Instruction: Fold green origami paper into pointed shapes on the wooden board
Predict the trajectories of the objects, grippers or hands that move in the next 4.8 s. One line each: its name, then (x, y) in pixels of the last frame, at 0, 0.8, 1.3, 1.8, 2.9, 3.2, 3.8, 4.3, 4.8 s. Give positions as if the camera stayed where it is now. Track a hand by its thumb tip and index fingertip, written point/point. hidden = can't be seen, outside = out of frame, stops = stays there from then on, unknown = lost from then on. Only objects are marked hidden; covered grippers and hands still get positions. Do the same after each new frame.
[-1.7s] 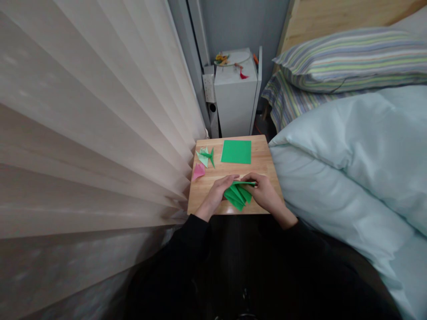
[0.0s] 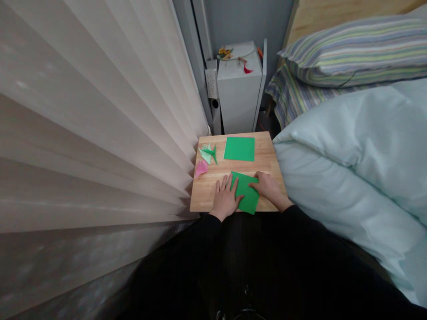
left hand: (243, 195)/(238, 179) (239, 191)/(235, 175) (238, 188)/(235, 174) (238, 186)/(235, 173) (238, 187)/(239, 173) (237, 187)/(239, 174) (238, 188)/(239, 174) (237, 187)/(242, 172) (241, 182)/(243, 169)
right hand: (251, 184)/(255, 180) (249, 185)/(251, 171) (250, 192)/(240, 181) (250, 193)/(240, 185) (248, 192)/(237, 183) (249, 194)/(238, 184) (250, 193)/(239, 185) stops

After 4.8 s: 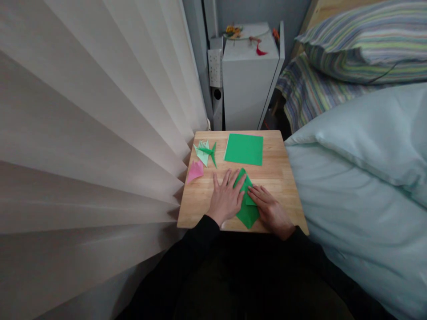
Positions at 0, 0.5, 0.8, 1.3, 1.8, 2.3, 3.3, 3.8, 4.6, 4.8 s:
right hand: (258, 205)/(243, 192) (258, 205)/(243, 193) (258, 206)/(243, 194) (259, 205)/(243, 193) (259, 206)/(243, 192) (258, 205)/(243, 194) (256, 204)/(243, 190) (255, 203)/(242, 190) (265, 197)/(254, 189) (268, 191)/(263, 188)

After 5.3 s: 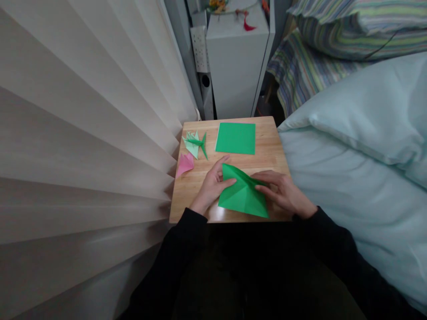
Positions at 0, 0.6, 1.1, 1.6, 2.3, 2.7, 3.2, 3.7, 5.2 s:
creased green origami paper: (244, 191) (243, 196) (243, 195) (252, 200) (250, 201) (245, 196) (236, 194) (233, 191) (231, 177)
left hand: (239, 181)/(229, 156) (240, 176)/(234, 180) (238, 173)/(231, 180) (239, 189)/(240, 191) (240, 199)/(248, 192) (244, 198)/(244, 185) (234, 196)/(242, 184) (224, 193)/(239, 182) (237, 175)/(239, 175)
right hand: (255, 186)/(247, 182) (244, 184)/(242, 184) (246, 184)/(245, 190) (252, 184)/(251, 187) (251, 186)/(252, 186) (252, 191)/(254, 193) (253, 183)/(251, 187) (256, 185)/(247, 178) (248, 190)/(242, 189)

